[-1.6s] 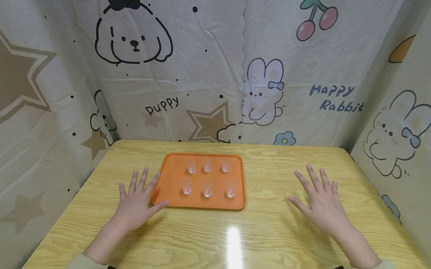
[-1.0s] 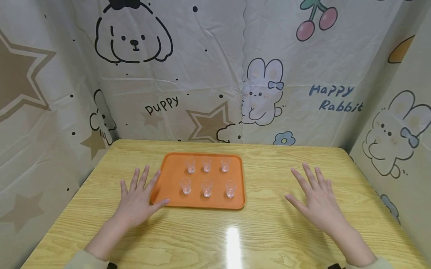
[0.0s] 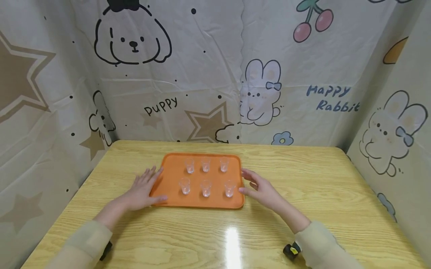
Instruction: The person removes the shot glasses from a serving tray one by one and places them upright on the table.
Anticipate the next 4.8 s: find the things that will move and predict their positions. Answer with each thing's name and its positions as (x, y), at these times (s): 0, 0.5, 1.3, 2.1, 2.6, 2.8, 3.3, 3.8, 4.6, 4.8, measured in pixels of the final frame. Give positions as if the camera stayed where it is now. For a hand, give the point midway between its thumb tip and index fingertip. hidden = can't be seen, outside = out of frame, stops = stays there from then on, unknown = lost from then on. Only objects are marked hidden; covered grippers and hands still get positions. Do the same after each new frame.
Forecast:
clear shot glass: (229, 190) (229, 190) (230, 190) (251, 172) (260, 160) stops
right hand: (239, 177) (230, 185) (229, 185) (248, 168) (258, 156) (258, 155) (258, 154) (259, 150) (236, 159) (225, 167)

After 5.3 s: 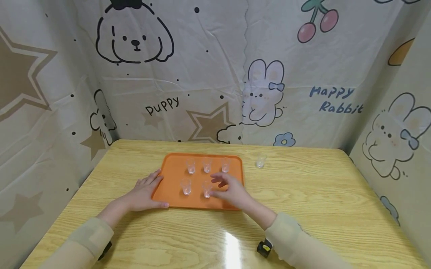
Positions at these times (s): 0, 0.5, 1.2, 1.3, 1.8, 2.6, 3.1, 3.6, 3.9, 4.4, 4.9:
clear shot glass: (207, 190) (208, 189) (217, 186) (220, 184) (248, 168) (279, 156) (276, 161) stops
right hand: (210, 183) (206, 186) (215, 181) (218, 179) (245, 164) (277, 152) (276, 156) (276, 155) (278, 150) (276, 141) (262, 136)

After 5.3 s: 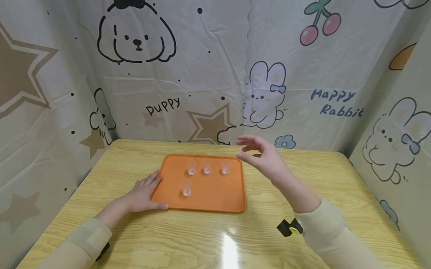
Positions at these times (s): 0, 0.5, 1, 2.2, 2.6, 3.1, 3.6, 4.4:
clear shot glass: (186, 188) (186, 188) (186, 188) (194, 188) (210, 179) (237, 166) (274, 152) (294, 161)
right hand: (236, 146) (203, 161) (190, 180) (194, 183) (207, 176) (235, 162) (271, 149) (293, 156)

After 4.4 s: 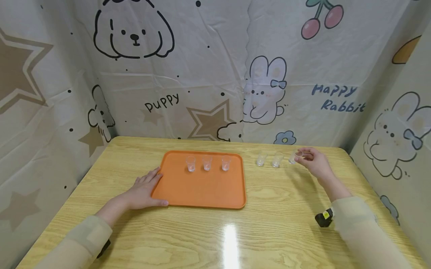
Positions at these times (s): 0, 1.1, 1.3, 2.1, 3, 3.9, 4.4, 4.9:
clear shot glass: (226, 164) (226, 164) (226, 164) (226, 164) (226, 164) (226, 165) (232, 165) (247, 165)
right hand: (294, 152) (294, 154) (293, 148) (267, 140) (231, 152) (224, 160) (229, 160) (245, 160)

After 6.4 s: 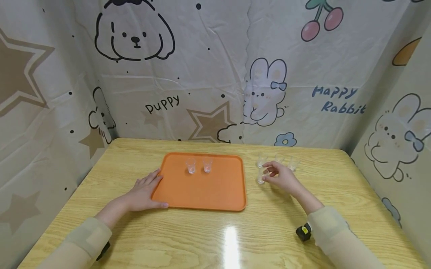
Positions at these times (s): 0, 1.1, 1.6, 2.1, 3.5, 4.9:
clear shot glass: (207, 166) (207, 166) (207, 166) (207, 166) (218, 160) (281, 158)
right hand: (261, 171) (246, 152) (227, 146) (211, 153) (214, 156) (276, 154)

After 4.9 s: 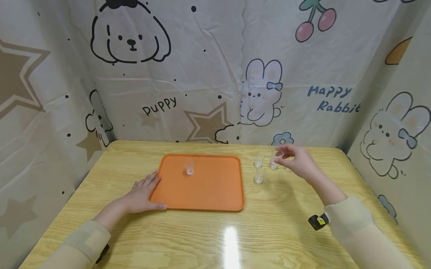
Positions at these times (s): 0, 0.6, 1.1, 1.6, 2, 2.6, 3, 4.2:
clear shot glass: (278, 158) (277, 175) (277, 178) stops
right hand: (273, 154) (276, 169) (276, 173) (276, 167) (272, 157) (251, 144) (228, 143) (191, 161)

